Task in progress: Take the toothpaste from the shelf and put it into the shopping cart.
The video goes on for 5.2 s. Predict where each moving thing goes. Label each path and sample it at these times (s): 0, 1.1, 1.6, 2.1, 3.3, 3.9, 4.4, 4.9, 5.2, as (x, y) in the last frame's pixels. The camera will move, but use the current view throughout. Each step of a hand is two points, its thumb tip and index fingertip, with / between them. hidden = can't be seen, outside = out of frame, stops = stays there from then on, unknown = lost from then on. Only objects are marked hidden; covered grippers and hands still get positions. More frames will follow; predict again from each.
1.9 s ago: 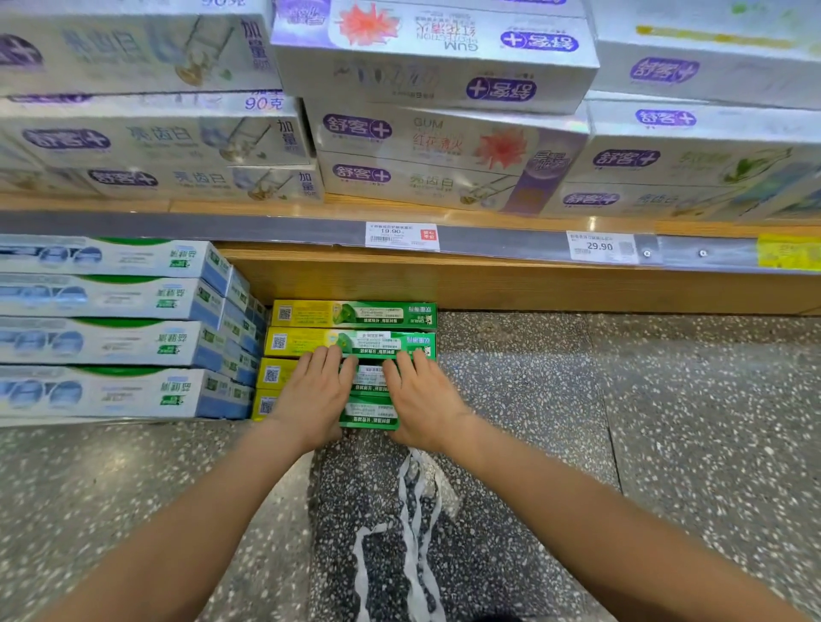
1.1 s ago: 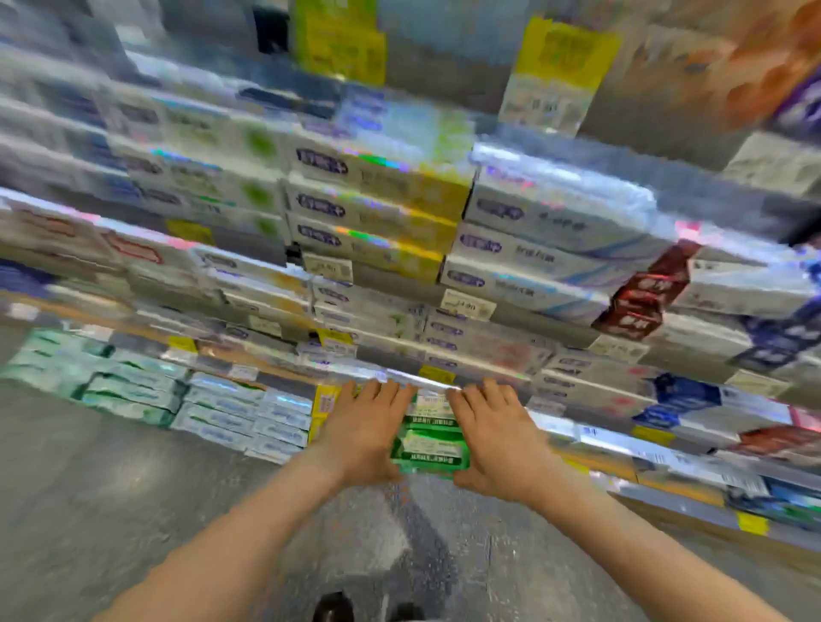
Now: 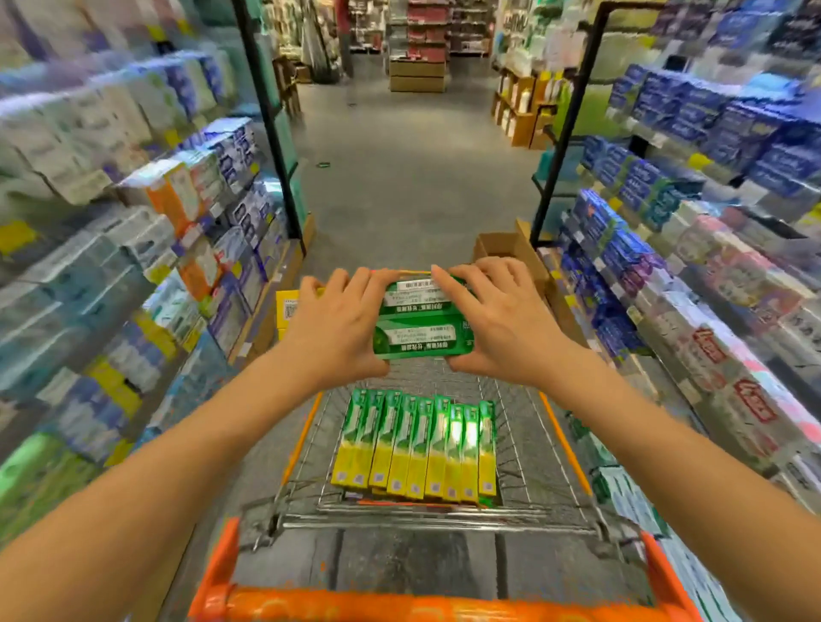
green and yellow toothpaste box: (382, 337) (449, 422) (461, 442) (462, 429) (471, 442) (476, 448) stops
green and yellow toothpaste box: (382, 298) (423, 425) (392, 446) (415, 440) (405, 432) (408, 449) stops
left hand: (389, 359)/(390, 270) (418, 377)/(415, 388) (391, 393)/(386, 412) (411, 382)/(408, 400) (393, 378)/(390, 387) (704, 388)/(708, 387) outside outside outside
right hand: (444, 349)/(442, 268) (433, 412)/(460, 409) (447, 431)/(478, 428) (440, 394)/(460, 404) (465, 430)/(485, 420) (812, 474)/outside outside outside outside

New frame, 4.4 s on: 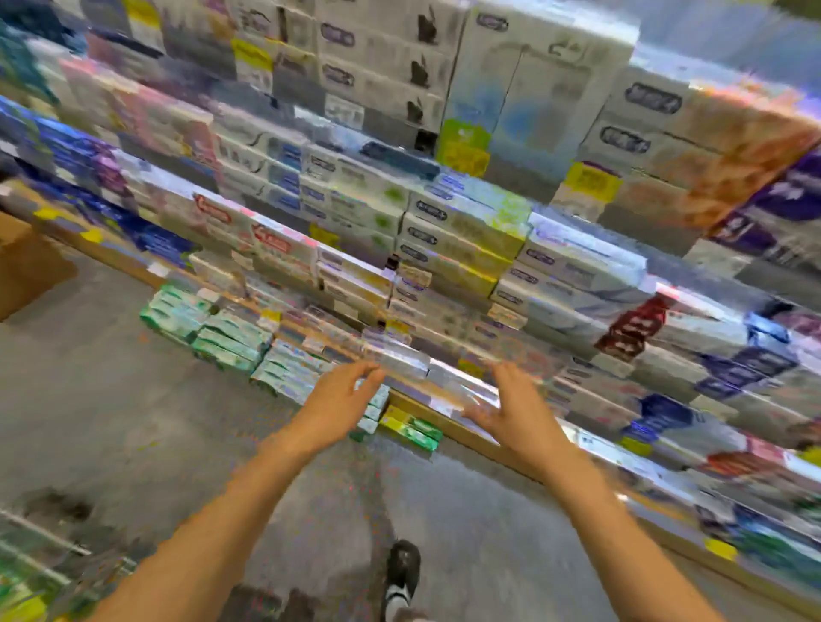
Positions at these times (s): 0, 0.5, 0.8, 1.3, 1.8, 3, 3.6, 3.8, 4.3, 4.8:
green and yellow toothpaste box: (409, 431) (409, 431) (409, 431) (408, 432) (420, 435) hidden hidden hidden outside outside
green and yellow toothpaste box: (416, 422) (416, 422) (416, 422) (413, 421) (425, 422) hidden hidden hidden outside outside
left hand: (382, 373)/(382, 368) (418, 396)/(410, 395) (409, 439)/(407, 425) (403, 437)/(415, 413) (421, 434)/(432, 410) unknown
right hand: (462, 409)/(475, 366) (453, 425)/(461, 405) (433, 447)/(442, 438) (419, 447)/(426, 419) (431, 456)/(446, 430) unknown

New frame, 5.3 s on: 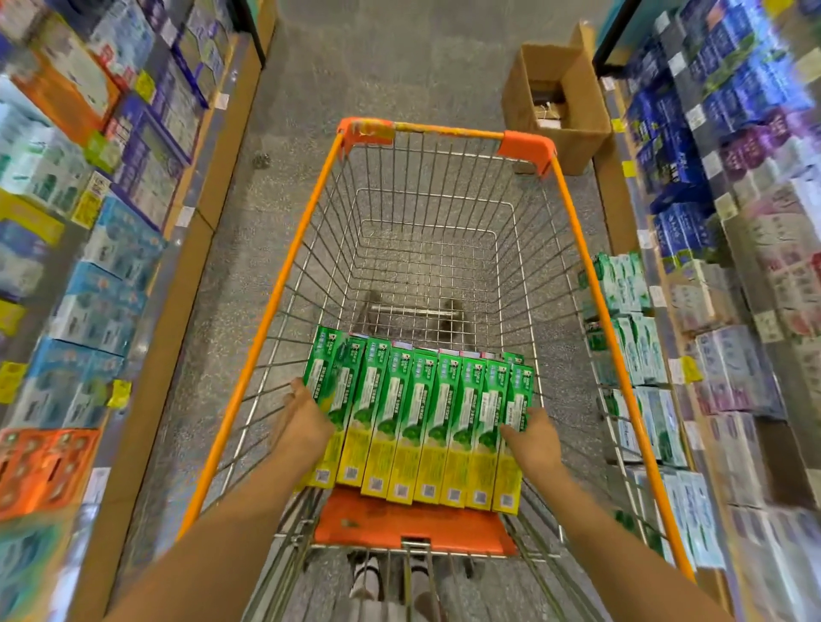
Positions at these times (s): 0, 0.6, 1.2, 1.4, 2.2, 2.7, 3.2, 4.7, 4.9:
left hand: (323, 421)/(288, 377) (656, 368)/(635, 305) outside outside (741, 520)/(785, 512) (654, 508)/(689, 502) (651, 504)/(671, 501) unknown
right hand: (503, 428)/(533, 411) outside unknown

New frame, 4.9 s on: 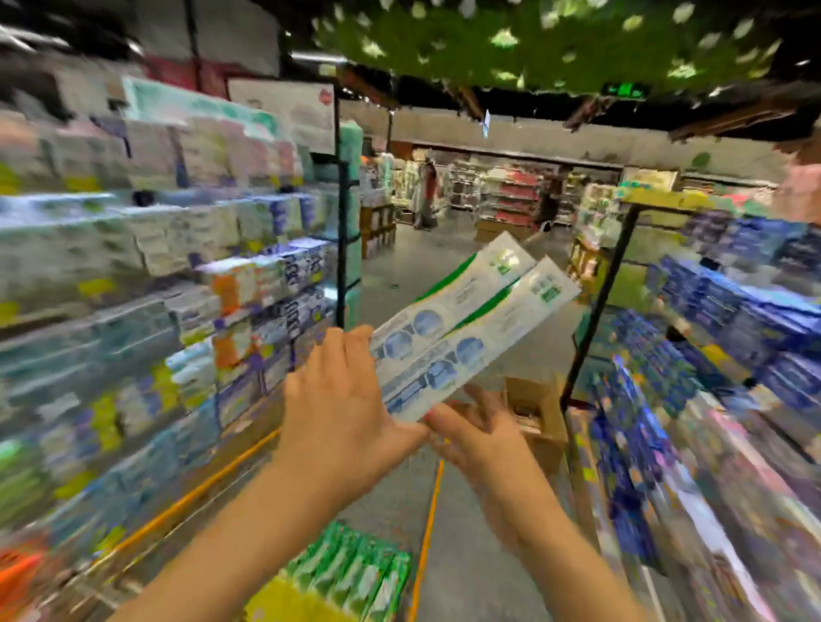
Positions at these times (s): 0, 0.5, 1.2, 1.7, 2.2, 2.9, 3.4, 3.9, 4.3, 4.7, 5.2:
white and blue toothpaste box: (462, 353) (257, 384) (267, 532) (248, 526) stops
white and blue toothpaste box: (423, 323) (255, 374) (222, 439) (216, 482) (299, 512) (279, 587) (261, 605) stops
left hand: (431, 419)/(368, 349) (232, 405)/(228, 375) (242, 435)/(229, 420) (225, 460)/(224, 453) (269, 489)/(261, 458) (236, 476)/(237, 453) (325, 492)/(338, 466) outside outside outside outside
right hand: (424, 418)/(438, 375) (227, 389)/(247, 385) (253, 529)/(287, 531) (248, 526)/(277, 522) (268, 474)/(270, 480) (252, 524)/(267, 530) (415, 553)/(471, 534) outside outside outside outside

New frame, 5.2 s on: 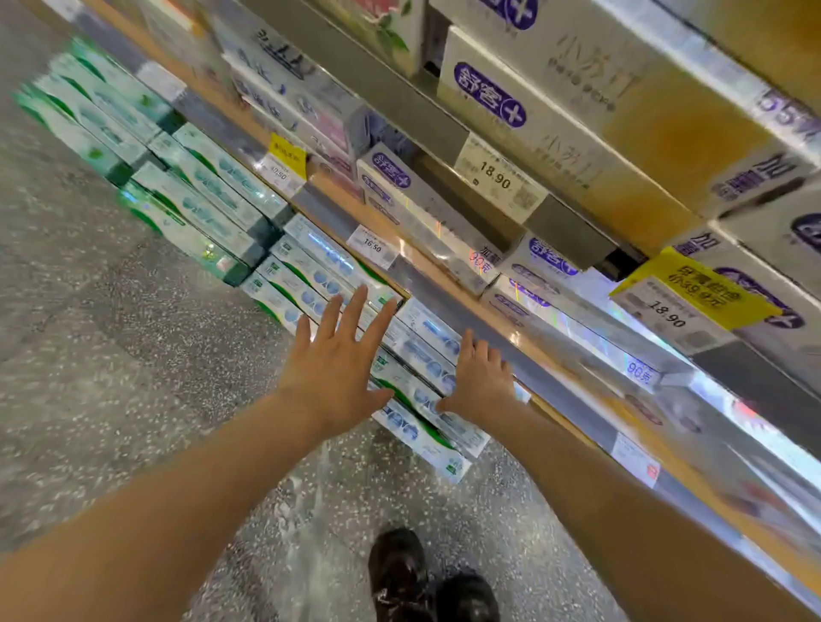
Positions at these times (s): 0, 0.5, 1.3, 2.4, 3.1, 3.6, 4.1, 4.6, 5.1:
white and blue toothpaste box: (423, 362) (441, 353) hidden hidden hidden hidden hidden hidden hidden
white and blue toothpaste box: (446, 344) (457, 320) hidden hidden hidden hidden hidden hidden hidden
left hand: (397, 377)/(389, 286) (399, 361)/(417, 213) unknown
right hand: (431, 400)/(471, 324) (467, 364)/(492, 299) unknown

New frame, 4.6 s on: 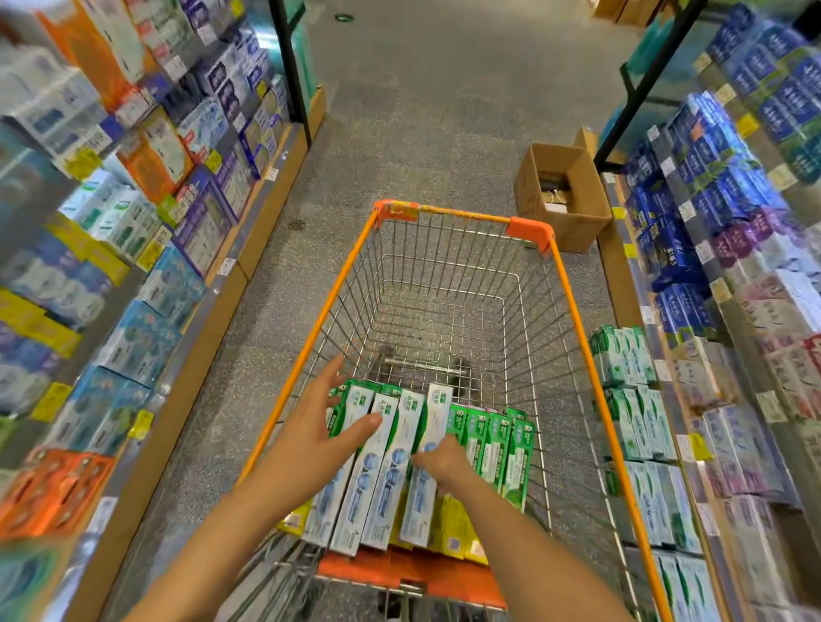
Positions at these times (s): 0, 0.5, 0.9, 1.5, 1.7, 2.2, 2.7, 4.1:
white and blue toothpaste box: (427, 464) (414, 478) stops
white and blue toothpaste box: hidden hidden hidden (676, 620) (676, 620) (676, 620) (656, 604) hidden
white and blue toothpaste box: hidden hidden hidden outside outside outside (679, 609) hidden
left hand: (382, 415)/(348, 343) (350, 427)/(319, 345) outside outside outside outside (638, 586)/(684, 591) unknown
right hand: (412, 455)/(450, 440) (411, 404)/(458, 371) outside unknown

